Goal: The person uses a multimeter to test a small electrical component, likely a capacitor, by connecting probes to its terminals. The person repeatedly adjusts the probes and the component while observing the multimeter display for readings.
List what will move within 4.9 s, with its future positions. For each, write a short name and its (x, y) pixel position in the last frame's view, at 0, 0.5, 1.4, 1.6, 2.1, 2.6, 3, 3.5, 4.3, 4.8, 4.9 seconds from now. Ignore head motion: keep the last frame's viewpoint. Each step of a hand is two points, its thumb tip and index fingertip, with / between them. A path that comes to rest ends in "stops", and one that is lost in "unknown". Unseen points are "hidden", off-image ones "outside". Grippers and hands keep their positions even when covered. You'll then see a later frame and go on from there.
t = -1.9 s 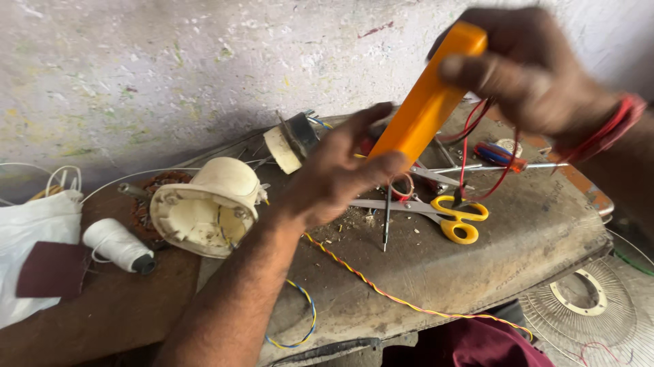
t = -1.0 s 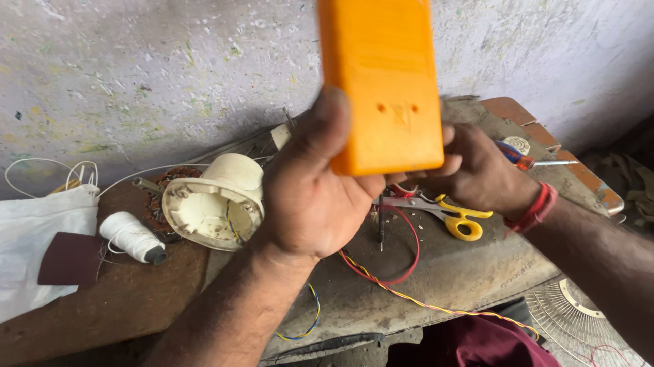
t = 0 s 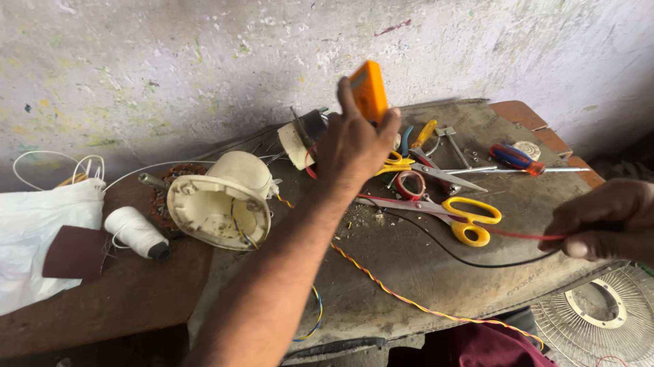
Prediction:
orange digital multimeter: (369, 92) (392, 74) (403, 86) (398, 89) (398, 89) (398, 89) (398, 89) (379, 95) (371, 90) stops
black test probe with lead: (501, 265) (561, 219) (561, 209) (563, 208) (561, 101) (409, 217) (332, 151) (328, 141) (318, 133) stops
red test lead: (501, 231) (456, 161) (458, 162) (465, 158) (476, 124) (355, 178) (365, 247) (360, 223) stops
left hand: (390, 109)/(336, 74) (407, 103)/(368, 62) (416, 112)/(374, 57) (403, 87)/(372, 43) (360, 88)/(354, 79) (396, 204)/(415, 204) (346, 166)/(354, 157) (342, 170)/(345, 155) (338, 166)/(340, 155) stops
right hand: (560, 230)/(550, 225) (478, 207)/(484, 205) (486, 207)/(492, 208) (506, 197)/(507, 202) (514, 181)/(508, 160) (401, 288)/(383, 273) (399, 207)/(379, 196) (396, 101)/(384, 95) (388, 107)/(374, 96) (384, 101)/(379, 97) (379, 100)/(380, 97)

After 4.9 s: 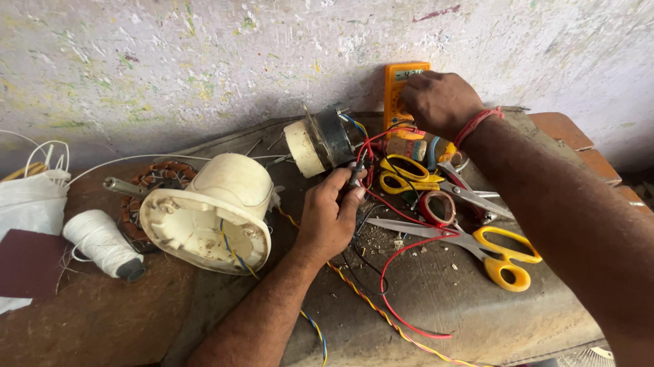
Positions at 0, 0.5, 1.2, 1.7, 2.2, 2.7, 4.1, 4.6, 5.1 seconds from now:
black test probe with lead: (355, 176) (354, 178) (352, 179) (338, 174) (327, 171) (338, 171) (345, 181) (351, 188) (355, 198)
red test lead: (388, 262) (388, 262) (388, 262) (388, 262) (388, 262) (388, 262) (380, 266) (458, 329) (376, 264)
left hand: (361, 188)/(363, 174) (360, 190)/(362, 177) (358, 191)/(361, 177) (356, 187)/(354, 167) (339, 181)/(347, 174) (339, 182)/(350, 177) (348, 189)/(353, 179) (351, 197)/(360, 185) (360, 207)/(363, 197)
right hand: (411, 106)/(412, 102) (401, 106)/(411, 99) (401, 102)/(415, 98) (372, 202)/(374, 184) (438, 158)/(444, 151) (413, 164)/(424, 147) (443, 351)/(439, 333) outside (375, 203)/(377, 200)

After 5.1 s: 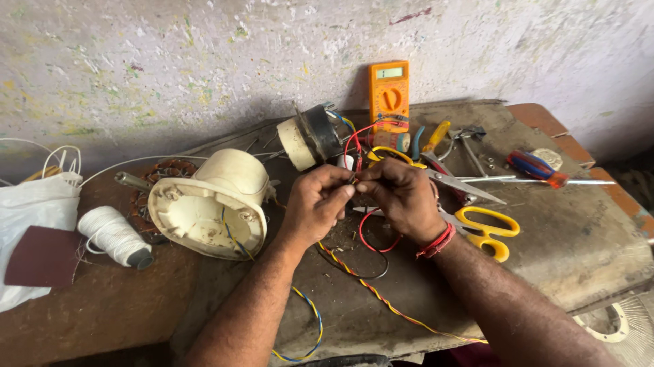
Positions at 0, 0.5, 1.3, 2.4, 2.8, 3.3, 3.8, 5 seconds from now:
black test probe with lead: (345, 181) (351, 181) (351, 185) (342, 174) (348, 175) (337, 177) (327, 194) (338, 179)
small round black component: hidden hidden hidden (361, 177) (363, 178) (354, 181) (347, 176) (353, 181)
left hand: (350, 189)/(353, 181) (357, 188)/(355, 189) (356, 188)/(349, 194) (340, 173)/(342, 166) (350, 180)/(352, 172) (342, 179)/(341, 181) (333, 175)/(332, 176) (339, 178)/(339, 181)
right hand: (364, 185)/(365, 182) (363, 194)/(365, 190) (360, 199)/(363, 195) (369, 184)/(369, 177) (372, 185)/(368, 175) (387, 173)/(380, 166) (375, 184)/(370, 172) (366, 192)/(370, 192)

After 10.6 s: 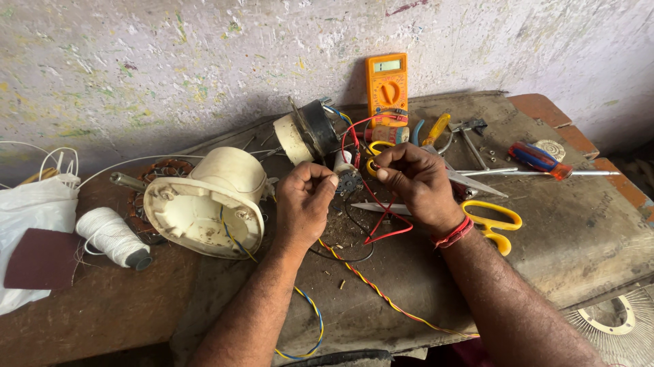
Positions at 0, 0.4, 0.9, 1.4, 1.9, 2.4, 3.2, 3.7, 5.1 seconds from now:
black test probe with lead: (334, 178) (336, 179) (340, 182) (338, 189) (325, 177) (326, 174) (327, 174) (323, 198) (334, 190)
red test lead: (373, 236) (373, 239) (372, 238) (370, 238) (366, 249) (363, 250) (363, 253) (376, 248) (378, 255)
small round black component: (346, 180) (348, 181) (351, 181) (355, 185) (338, 174) (342, 175) (343, 175) (362, 187) (350, 202)
left hand: (334, 178)/(333, 181) (336, 178)/(334, 182) (340, 182)/(337, 185) (345, 188)/(340, 191) (326, 174)/(325, 176) (329, 173)/(327, 178) (327, 173)/(328, 178) (333, 178)/(339, 179) (340, 189)/(340, 195)
right hand: (380, 174)/(380, 165) (369, 185)/(368, 182) (368, 183)/(369, 181) (370, 186)/(373, 187) (355, 202)/(349, 191) (350, 210)/(344, 196) (354, 216)/(343, 194) (372, 219)/(366, 202) (369, 234)/(359, 218)

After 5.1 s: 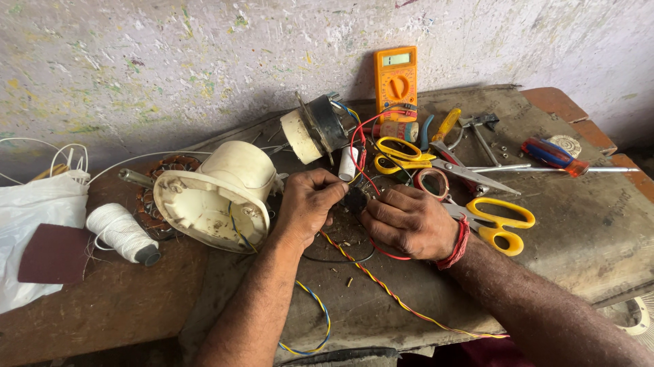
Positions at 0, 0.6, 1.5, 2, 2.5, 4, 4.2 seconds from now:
red test lead: (384, 253) (383, 236) (379, 241) (382, 243) (381, 246) (381, 260) (374, 252)
small round black component: (356, 199) (349, 187) (357, 187) (362, 189) (366, 193) (356, 188) (353, 183)
left hand: (346, 186)/(345, 191) (338, 175)/(336, 179) (344, 181)/(342, 183) (349, 183)/(347, 184) (354, 188)/(351, 190) (343, 178)/(338, 185) (339, 174)/(339, 179)
right hand: (375, 231)/(365, 215) (374, 203)/(373, 195) (369, 204)/(374, 199) (377, 184)/(376, 183) (378, 190)/(382, 193) (358, 229)/(358, 219) (379, 207)/(368, 192)

